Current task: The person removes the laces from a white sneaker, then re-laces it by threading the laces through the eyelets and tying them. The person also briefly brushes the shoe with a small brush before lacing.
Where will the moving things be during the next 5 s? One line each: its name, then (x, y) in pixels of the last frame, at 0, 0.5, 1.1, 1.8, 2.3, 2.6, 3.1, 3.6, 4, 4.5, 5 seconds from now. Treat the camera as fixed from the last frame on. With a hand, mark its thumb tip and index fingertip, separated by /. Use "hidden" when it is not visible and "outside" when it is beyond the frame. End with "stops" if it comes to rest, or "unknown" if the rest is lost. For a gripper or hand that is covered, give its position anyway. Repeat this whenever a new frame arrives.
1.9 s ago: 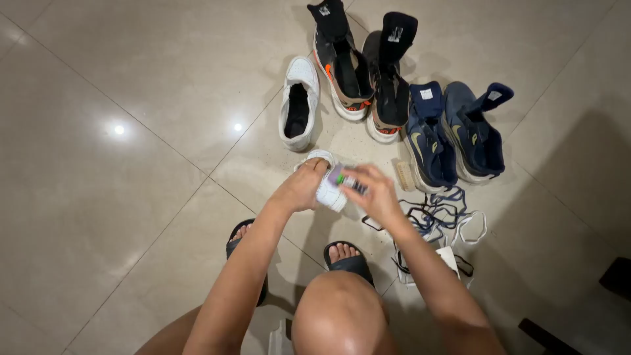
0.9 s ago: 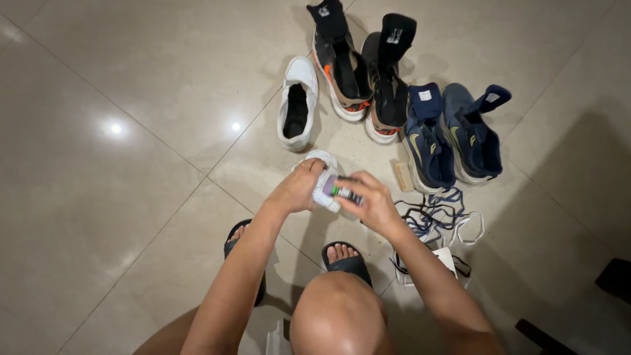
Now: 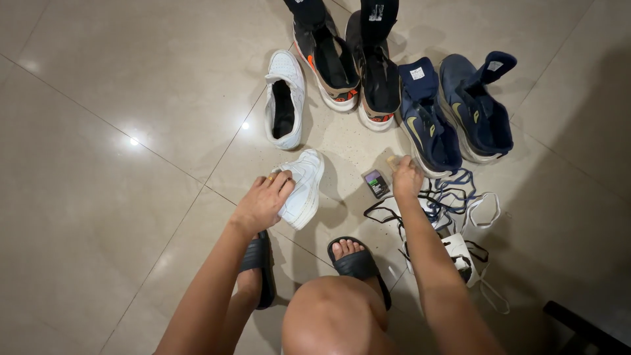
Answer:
purple shoe eraser with black and green sleeve: (376, 183) (376, 183) (376, 183) (374, 175) (322, 195) (322, 199) (324, 193) (321, 187) (317, 179) (320, 175) (324, 158)
small wooden brush: (396, 163) (334, 182) (319, 176) (398, 173) stops
right hand: (397, 170)/(404, 162) (331, 195)/(336, 178) (322, 182)/(323, 179) (365, 183)/(379, 170) (317, 197)/(316, 173) (320, 202)/(318, 176) (321, 197)/(319, 175) (317, 194)/(316, 171) (314, 189)/(312, 169) (317, 178)/(318, 161) (323, 174)/(324, 152)

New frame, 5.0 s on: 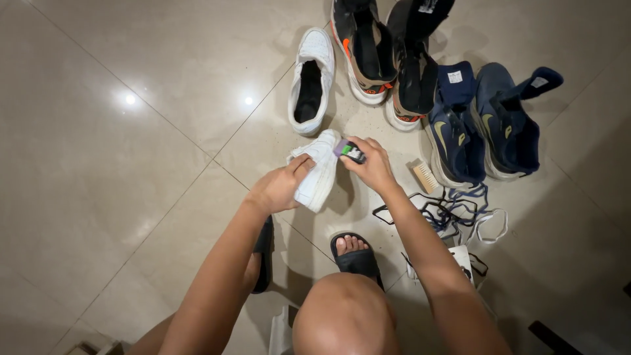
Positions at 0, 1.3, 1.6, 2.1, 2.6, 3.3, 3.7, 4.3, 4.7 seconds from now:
white sneaker: (317, 172) (328, 172) (328, 174) (320, 164) (326, 176) (327, 164) (329, 179) (340, 170) (339, 166)
purple shoe eraser with black and green sleeve: (350, 151) hidden (398, 187) stops
small wooden brush: (425, 177) (349, 154) (355, 134) (412, 149) (417, 150) (425, 145) (409, 150) (357, 193) (355, 188)
left hand: (300, 202)/(310, 166) (311, 190)/(325, 160) (310, 199)/(323, 168) (320, 187)/(305, 155) (286, 176)/(305, 191) (317, 181)/(319, 168) (323, 173)/(324, 166) (323, 150)/(322, 141) (321, 166)/(316, 140)
right hand: (344, 166)/(348, 145) (351, 165)/(348, 146) (356, 145)/(357, 134) (393, 179)/(404, 158) (401, 171)/(416, 163) (410, 166)/(431, 152) (412, 160)/(423, 152) (360, 205)/(367, 188) (362, 201)/(359, 179)

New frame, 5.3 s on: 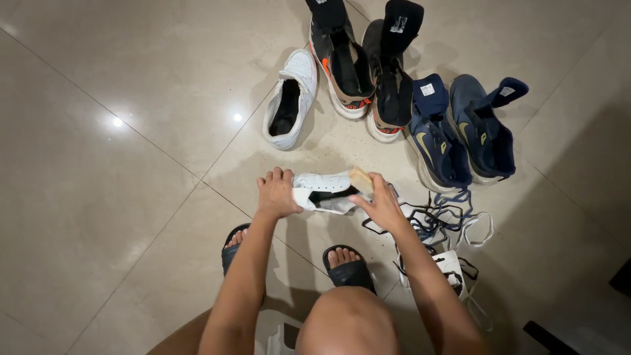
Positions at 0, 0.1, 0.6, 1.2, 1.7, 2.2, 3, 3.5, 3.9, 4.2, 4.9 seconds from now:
white sneaker: (325, 191) (324, 183) (330, 172) (328, 175) (327, 171) (314, 169) (312, 172) (320, 192) (293, 166) (260, 158) (241, 170)
small wooden brush: (361, 181) (362, 185) (334, 194) hidden hidden (362, 148) (371, 175) (349, 177) (372, 183) (405, 163) (404, 157)
left hand: (299, 207)/(288, 175) (303, 198)/(289, 169) (305, 203)/(298, 168) (303, 205)/(297, 173) (306, 209)/(294, 178) (291, 177)/(283, 164) (316, 200)/(326, 182) (329, 189)/(327, 185) (296, 182)/(300, 180) (270, 190)/(269, 193) (248, 188)/(244, 186)
right hand: (358, 192)/(367, 178) (370, 191)/(369, 180) (346, 196)/(343, 187) (345, 186)/(346, 177) (347, 177)/(341, 177) (379, 166)/(370, 155) (373, 184)/(381, 177) (350, 188)/(362, 172) (374, 196)/(377, 181) (398, 189)/(401, 173) (406, 230)/(405, 228)

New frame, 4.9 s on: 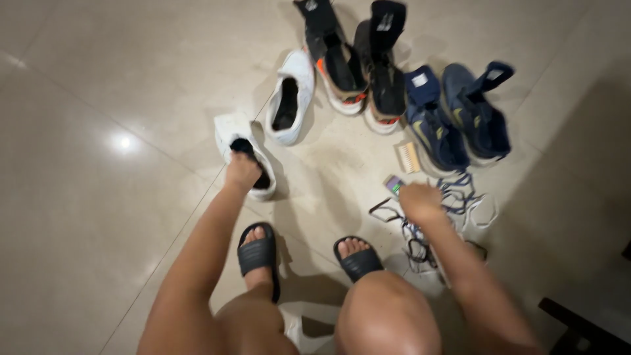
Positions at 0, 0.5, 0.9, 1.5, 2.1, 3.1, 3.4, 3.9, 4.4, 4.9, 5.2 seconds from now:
white sneaker: (244, 155) (263, 137) (225, 151) (235, 100) (240, 85) (248, 89) stops
white sneaker: (290, 98) (290, 98) (275, 97) (283, 74) (292, 77) (307, 83) stops
white packaging card: (464, 240) (464, 240) (464, 240) (464, 240) (464, 240) (464, 240) (464, 240) (462, 225) (487, 224) (474, 226) (474, 226)
left hand: (251, 171)/(248, 170) (278, 132)/(278, 129) (292, 144)/(293, 142) (261, 143)/(256, 140) (241, 125)/(241, 120) (351, 179)/(360, 119) (394, 188)/(408, 138) (417, 178)/(428, 133) (412, 179)/(422, 135) (413, 185)/(420, 141) (415, 186)/(422, 143)
right hand: (412, 200)/(410, 198) (314, 190)/(314, 186) (326, 139)/(320, 103) (292, 128)/(302, 116) (307, 99)/(302, 101) (451, 192)/(486, 151) (508, 221)/(522, 211) (441, 243)/(472, 221) (485, 244)/(499, 233) (414, 235)/(431, 226) (425, 226)/(428, 229)

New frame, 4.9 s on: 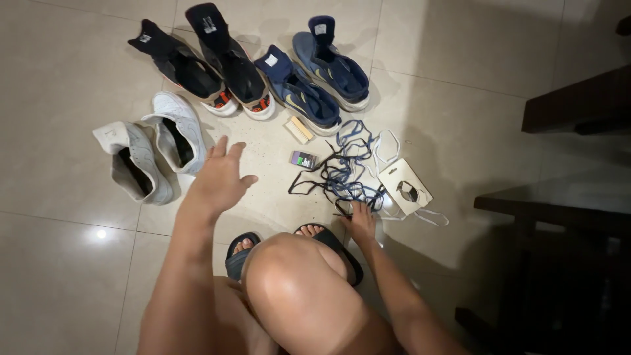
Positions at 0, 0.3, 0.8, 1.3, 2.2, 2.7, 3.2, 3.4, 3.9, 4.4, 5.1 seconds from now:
white sneaker: (178, 133) (178, 133) (178, 133) (178, 133) (178, 133) (178, 133) (170, 135) (147, 132) (110, 220) (119, 253) (131, 248)
small wooden brush: (299, 130) (299, 130) (299, 130) (299, 130) (299, 130) (299, 130) (299, 130) (299, 130) (299, 130) (289, 145) (254, 193)
white shoelace: (394, 216) (387, 218) (371, 220) (339, 214) (265, 148) (177, 145) (203, 135) (233, 124) (348, 165) stops
left hand: (255, 181)/(240, 142) (253, 181)/(240, 143) (251, 180)/(239, 146) (310, 186)/(312, 130) (92, 166)/(106, 171) (142, 155)/(136, 157) (184, 166)/(185, 156) (164, 160)/(163, 155) (145, 263)/(140, 255) (157, 295)/(153, 287) (171, 292)/(168, 282)
right hand: (341, 218)/(351, 203) (348, 206)/(353, 207) (341, 221)/(346, 218) (369, 167)/(368, 163) (426, 94)/(441, 84) (205, 138)/(213, 124) (217, 111)/(212, 104) (246, 101)/(238, 92) (371, 143)/(376, 139) (290, 144)/(295, 140) (257, 198)/(251, 189)

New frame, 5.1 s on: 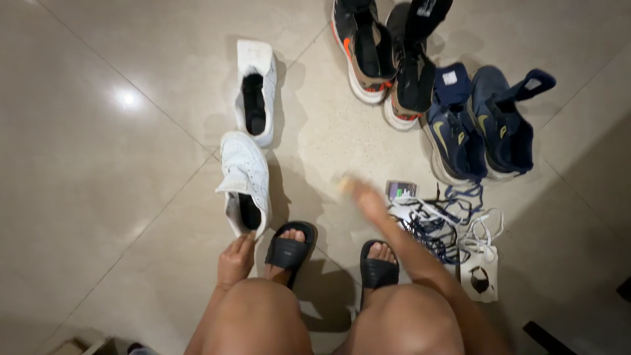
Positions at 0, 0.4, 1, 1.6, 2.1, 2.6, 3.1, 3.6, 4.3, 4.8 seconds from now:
white sneaker: (245, 185) (245, 185) (213, 197) (244, 199) (250, 197) (265, 192) (288, 177) (290, 178) (316, 180) (316, 180)
small wooden brush: (348, 185) (338, 186) (306, 170) (289, 167) (318, 179) (352, 199) (359, 166) (380, 147) (407, 150) (407, 150)
white shoelace: (463, 232) (463, 232) (463, 232) (463, 232) (463, 232) (463, 232) (463, 232) (463, 232) (483, 216) outside
left hand: (251, 244)/(254, 234) (246, 242)/(248, 234) (225, 251)/(223, 243) (240, 253)/(245, 239) (247, 251)/(254, 239) (249, 249)/(260, 234) (269, 236)/(279, 220) (271, 231)/(282, 218) (319, 211)/(323, 199) (625, 309)/outside
right hand: (355, 195)/(353, 184) (343, 202)/(336, 193) (313, 181)/(306, 175) (295, 178)/(291, 173) (329, 178)/(324, 168) (361, 201)/(361, 189) (369, 171)/(367, 163) (376, 161)/(385, 144) (480, 208)/(478, 207) outside

